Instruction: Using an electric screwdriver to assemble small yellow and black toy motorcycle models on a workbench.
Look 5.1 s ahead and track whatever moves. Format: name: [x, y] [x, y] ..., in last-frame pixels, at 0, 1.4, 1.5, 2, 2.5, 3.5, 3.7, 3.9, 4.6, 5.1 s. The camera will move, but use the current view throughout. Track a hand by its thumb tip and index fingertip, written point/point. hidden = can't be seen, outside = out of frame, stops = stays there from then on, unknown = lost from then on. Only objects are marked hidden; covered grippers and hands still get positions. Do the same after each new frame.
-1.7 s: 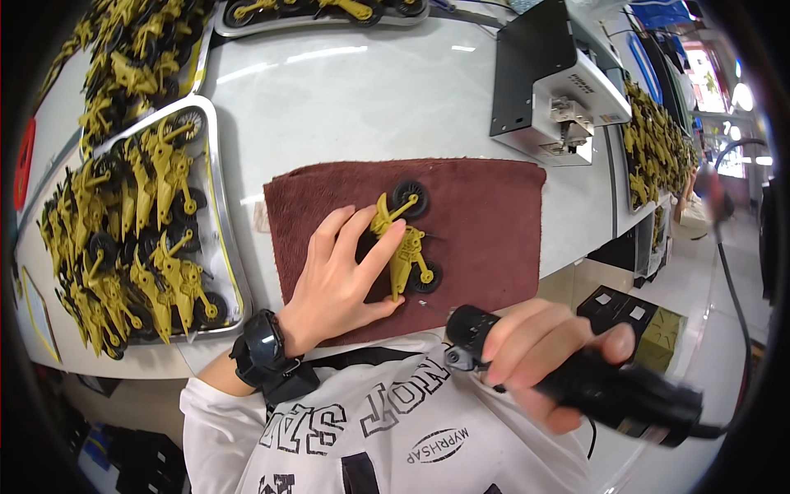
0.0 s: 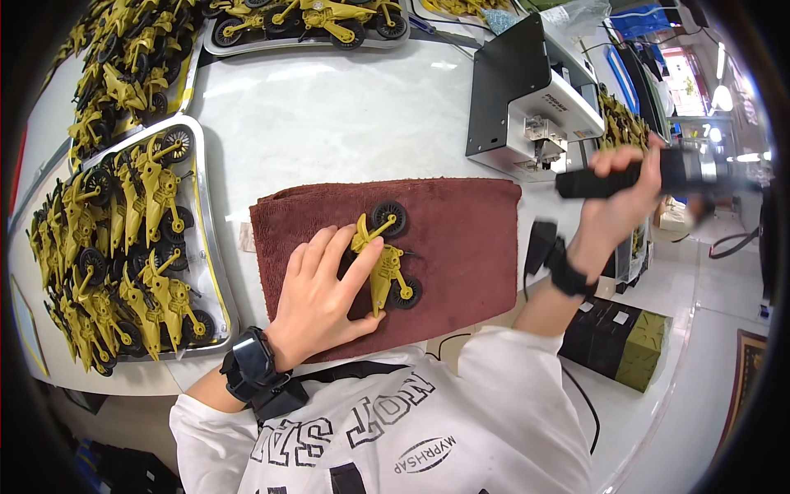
black electric screwdriver: [648, 174] [536, 343] [541, 343] [655, 148] [554, 329] [528, 273] [664, 236] [651, 145] [526, 287] [505, 279]
left hand: [372, 311]/[381, 245] [373, 310]/[389, 238] [369, 313]/[384, 241] [368, 313]/[382, 239] [374, 312]/[387, 239] [376, 312]/[391, 267] [374, 313]/[392, 267] [374, 312]/[395, 265] [377, 315]/[395, 266] [378, 310]/[389, 271]
right hand: [658, 159]/[657, 141] [458, 351]/[523, 299] [454, 353]/[514, 304] [643, 115]/[652, 107] [536, 363]/[593, 269] [497, 309]/[537, 218] [686, 224]/[691, 179] [653, 121]/[659, 109] [452, 335]/[529, 211] [417, 302]/[463, 218]

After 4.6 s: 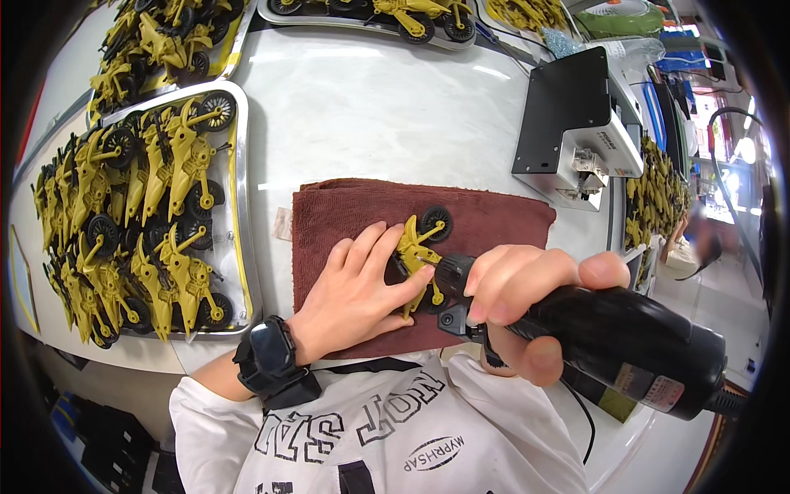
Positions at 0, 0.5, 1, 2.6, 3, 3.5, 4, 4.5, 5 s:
black electric screwdriver: [580, 327] [565, 318] [689, 241] [594, 209] [581, 210] [606, 357] [634, 297] [630, 327] [623, 317]
yellow and black toy motorcycle: [420, 257] [419, 256] [418, 258] [419, 258] [418, 259] [416, 271] [196, 409] hidden hidden
yellow and black toy motorcycle: [104, 279] [104, 279] [104, 279] [104, 279] [104, 279] [104, 279] [104, 279] [107, 289] [368, 296]
left hand: [399, 318]/[428, 273] [403, 313]/[421, 277] [399, 315]/[430, 272] [399, 319]/[431, 271] [399, 318]/[430, 270] [404, 319]/[435, 282] [234, 409]/[185, 405] [135, 305]/[85, 289] [352, 336]/[352, 259]
right hand: [505, 360]/[596, 262] [480, 329]/[534, 255] [696, 214]/[710, 202] [541, 201]/[571, 131] [525, 202]/[559, 133] [552, 381]/[641, 311] [657, 298]/[664, 251] [648, 335]/[666, 277] [644, 325]/[652, 276]

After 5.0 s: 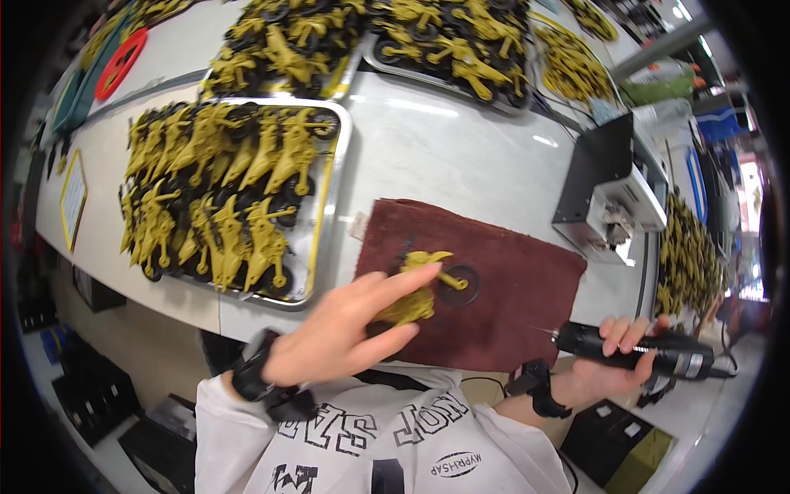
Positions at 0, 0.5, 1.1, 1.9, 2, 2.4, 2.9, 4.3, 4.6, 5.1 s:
black electric screwdriver: [636, 351] [695, 302] [655, 327] [564, 373] [559, 368] [521, 390] [526, 382] [555, 417] [552, 409] [542, 396]
yellow and black toy motorcycle: [420, 287] [458, 289] [470, 286] [469, 280] [468, 279] [470, 279] [474, 282] [481, 255] stops
left hand: [398, 320]/[415, 252] [434, 320]/[451, 255] [440, 323]/[471, 270] [437, 323]/[478, 299] [438, 326]/[478, 299] [439, 321]/[478, 299] [441, 318]/[476, 297] [356, 382]/[396, 225] [368, 394]/[384, 228] [406, 434]/[405, 246]
right hand: [654, 356]/[665, 313] [706, 282]/[716, 268] [663, 329]/[681, 284] [526, 403]/[598, 347] [516, 399]/[589, 342] [464, 408]/[536, 373] [464, 381]/[522, 355] [483, 426]/[541, 385] [484, 414]/[540, 377] [472, 381]/[515, 352]

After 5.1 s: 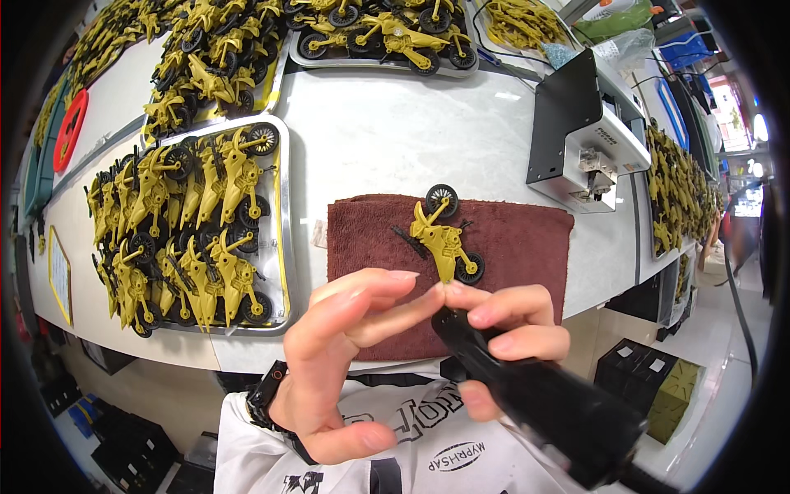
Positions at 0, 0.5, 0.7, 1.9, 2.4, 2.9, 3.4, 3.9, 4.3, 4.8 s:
black electric screwdriver: [537, 393] [553, 400] [559, 389] [570, 409] [571, 395] [554, 398] [562, 385] [546, 362] [557, 422] [559, 418]
left hand: [393, 456]/[331, 270] [193, 368]/[307, 212] [176, 377]/[292, 214] [204, 356]/[358, 238] [212, 403]/[358, 242] [248, 492]/[352, 238] [176, 421]/[300, 222] [173, 424]/[281, 220] [204, 389]/[443, 333] [208, 378]/[442, 337]
right hand: [457, 386]/[496, 351] [504, 441]/[539, 396] [486, 416]/[522, 368] [502, 438]/[558, 373] [508, 421]/[555, 363] [471, 398]/[516, 352] [493, 414]/[536, 357] [483, 407]/[507, 335] [473, 437]/[538, 399] [475, 439]/[539, 399]

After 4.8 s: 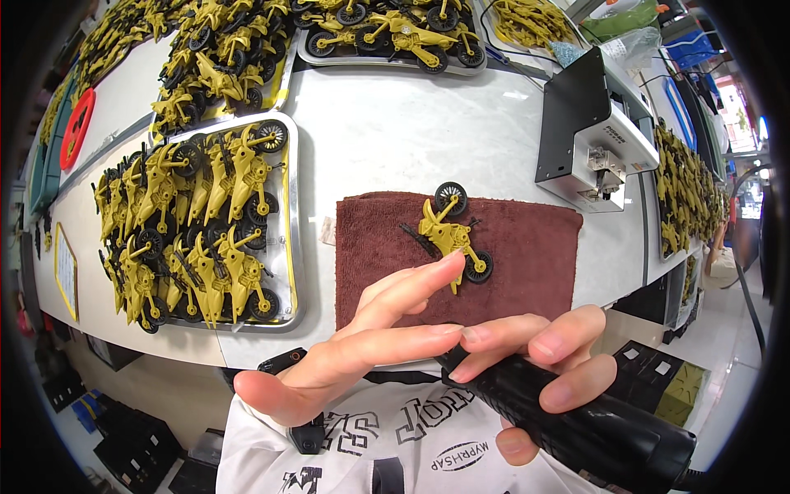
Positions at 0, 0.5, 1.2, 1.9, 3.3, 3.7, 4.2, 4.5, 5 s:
black electric screwdriver: [568, 417] [572, 414] [560, 372] [547, 379] [534, 388] [551, 370] [556, 365] [557, 367] [565, 372]
left hand: [215, 370]/[454, 332] [256, 425]/[446, 342] [184, 334]/[296, 189] [172, 419]/[232, 189] [383, 480]/[292, 288] [239, 462]/[260, 209] [180, 400]/[303, 195] [166, 405]/[280, 192] [176, 371]/[304, 208]
right hand: [483, 437]/[549, 398] [485, 434]/[542, 388] [496, 417]/[530, 346] [472, 392]/[509, 344] [444, 382]/[477, 333] [479, 403]/[508, 337] [502, 416]/[526, 351] [502, 406]/[526, 346] [511, 411]/[553, 350]

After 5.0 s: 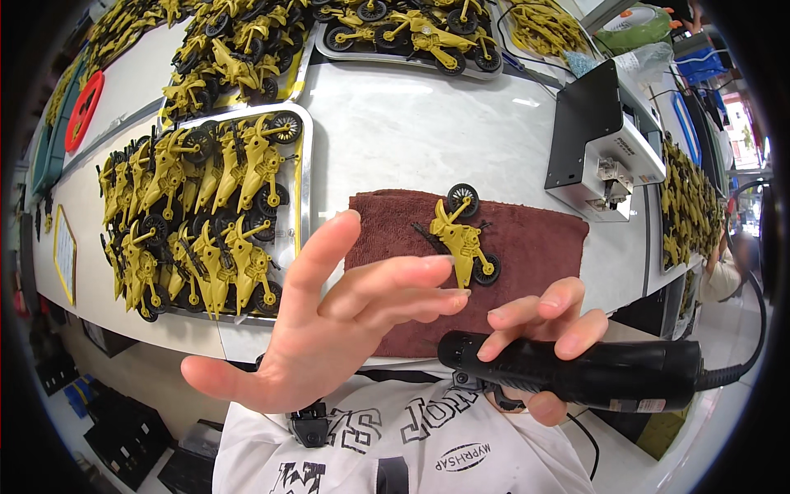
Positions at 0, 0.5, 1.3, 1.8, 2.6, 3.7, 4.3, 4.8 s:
black electric screwdriver: [574, 370] [573, 406] [573, 396] [574, 382] [580, 352] [573, 366] [610, 340] [621, 314]
left hand: [184, 361]/[330, 197] [209, 395]/[371, 224] [257, 467]/[374, 255] [211, 410]/[307, 204] [378, 383]/[388, 311] [395, 406]/[387, 325] [252, 383]/[267, 381] [342, 431]/[338, 427]
right hand: [520, 409]/[564, 349] [492, 439]/[548, 390] [503, 414]/[545, 374] [509, 420]/[546, 365] [548, 381]/[577, 320] [535, 391]/[568, 336] [609, 359]/[638, 290] [619, 330]/[643, 253]

